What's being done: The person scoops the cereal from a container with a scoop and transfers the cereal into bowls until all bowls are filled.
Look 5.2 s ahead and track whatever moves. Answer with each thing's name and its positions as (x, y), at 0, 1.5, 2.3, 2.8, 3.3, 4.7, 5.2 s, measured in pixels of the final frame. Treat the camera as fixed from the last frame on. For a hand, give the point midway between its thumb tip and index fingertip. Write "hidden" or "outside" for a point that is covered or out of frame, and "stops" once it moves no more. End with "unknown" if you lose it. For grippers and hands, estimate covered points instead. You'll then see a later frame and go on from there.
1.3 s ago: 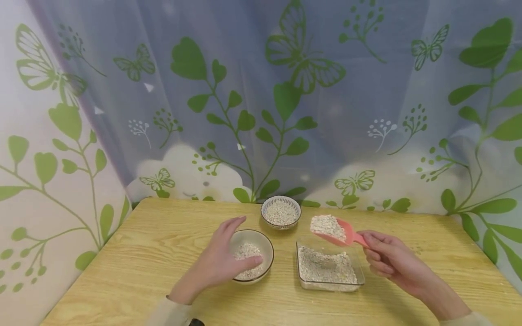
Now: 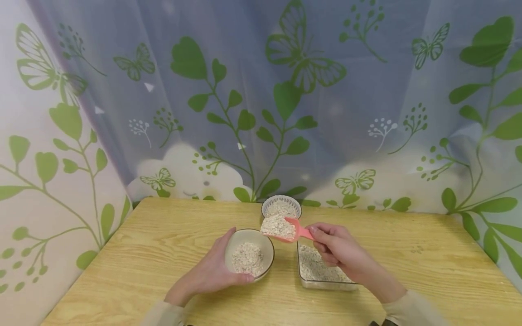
pink plastic scoop: (290, 230) (261, 238) (270, 241) (282, 236) (305, 235) (352, 246) (353, 253)
right hand: (304, 228) (275, 245) (280, 239) (297, 233) (320, 231) (365, 239) (363, 242)

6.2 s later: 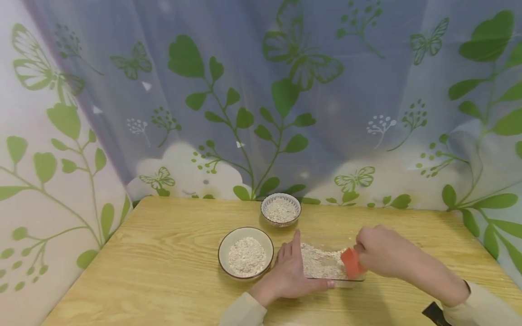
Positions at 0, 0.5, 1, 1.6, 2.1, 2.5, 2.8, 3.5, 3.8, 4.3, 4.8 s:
pink plastic scoop: (352, 261) (344, 265) (331, 265) (330, 264) (326, 260) (327, 257) (332, 257) (350, 239) (350, 236) (350, 231) (345, 226)
right hand: (358, 248) (351, 255) (341, 259) (341, 258) (337, 252) (338, 251) (344, 250) (365, 242) (365, 240) (366, 234) (360, 230)

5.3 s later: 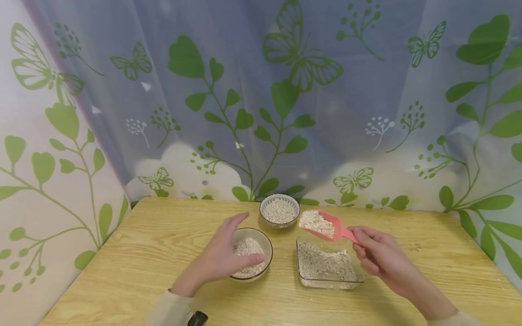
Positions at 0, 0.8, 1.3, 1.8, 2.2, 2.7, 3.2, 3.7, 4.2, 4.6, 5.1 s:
pink plastic scoop: (329, 227) (288, 232) (264, 244) (260, 241) (260, 239) (272, 238) (292, 236) (322, 240) (342, 242) (352, 246) (358, 248)
left hand: (257, 230) (245, 245) (245, 245) (245, 246) (245, 246) (246, 245) (255, 243) (269, 243) (293, 243) (310, 243) (322, 242)
right hand: (345, 228) (302, 230) (278, 239) (271, 246) (276, 247) (286, 236) (309, 235) (337, 236) (355, 235) (364, 234) (364, 239)

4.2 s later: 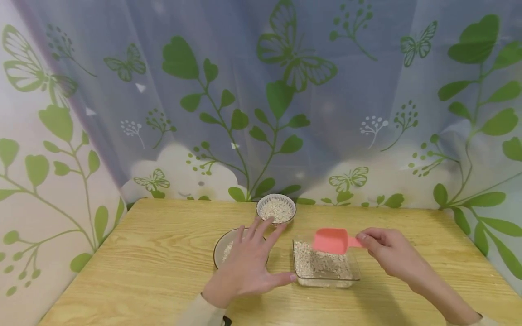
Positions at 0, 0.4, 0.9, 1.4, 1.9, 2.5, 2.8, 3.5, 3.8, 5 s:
pink plastic scoop: (338, 241) (348, 244) (353, 247) (354, 251) (341, 256) (322, 250) (324, 259) (325, 262) (324, 261) (344, 233)
left hand: (290, 243) (306, 242) (318, 241) (308, 246) stops
right hand: (350, 233) (359, 232) (359, 237) (358, 243) (349, 246) (328, 238) (329, 245) (334, 253) (336, 252) (357, 233)

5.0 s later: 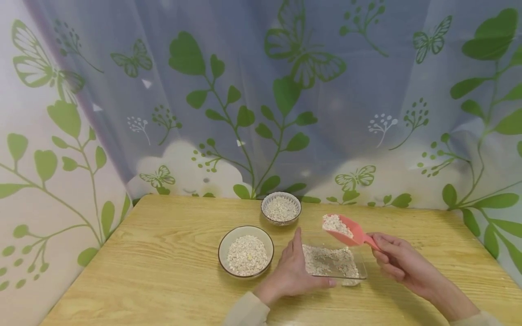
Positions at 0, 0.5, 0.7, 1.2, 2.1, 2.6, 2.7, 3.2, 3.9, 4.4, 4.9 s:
pink plastic scoop: (350, 233) (350, 226) (345, 225) (321, 221) (268, 239) (260, 245) (262, 241) (265, 237) (286, 230) (322, 230) (344, 243)
left hand: (313, 247) (304, 227) (284, 222) (248, 231) (243, 244) stops
right hand: (364, 233) (364, 228) (360, 227) (336, 221) (284, 235) (272, 247) (275, 245) (278, 240) (300, 227) (336, 224) (352, 245)

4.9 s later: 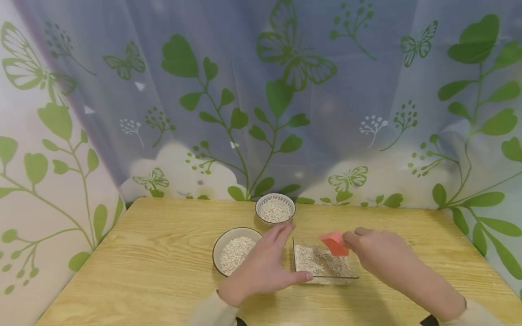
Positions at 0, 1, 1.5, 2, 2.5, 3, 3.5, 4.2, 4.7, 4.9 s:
pink plastic scoop: (337, 243) (342, 261) (332, 263) (319, 253) (317, 252) (327, 251) (342, 238) (343, 231) (341, 228) (338, 227)
left hand: (301, 242) (313, 247) (308, 248) stops
right hand: (344, 244) (346, 259) (343, 256) (331, 245) (331, 244) (343, 247) (355, 240) (357, 235) (356, 231) (353, 231)

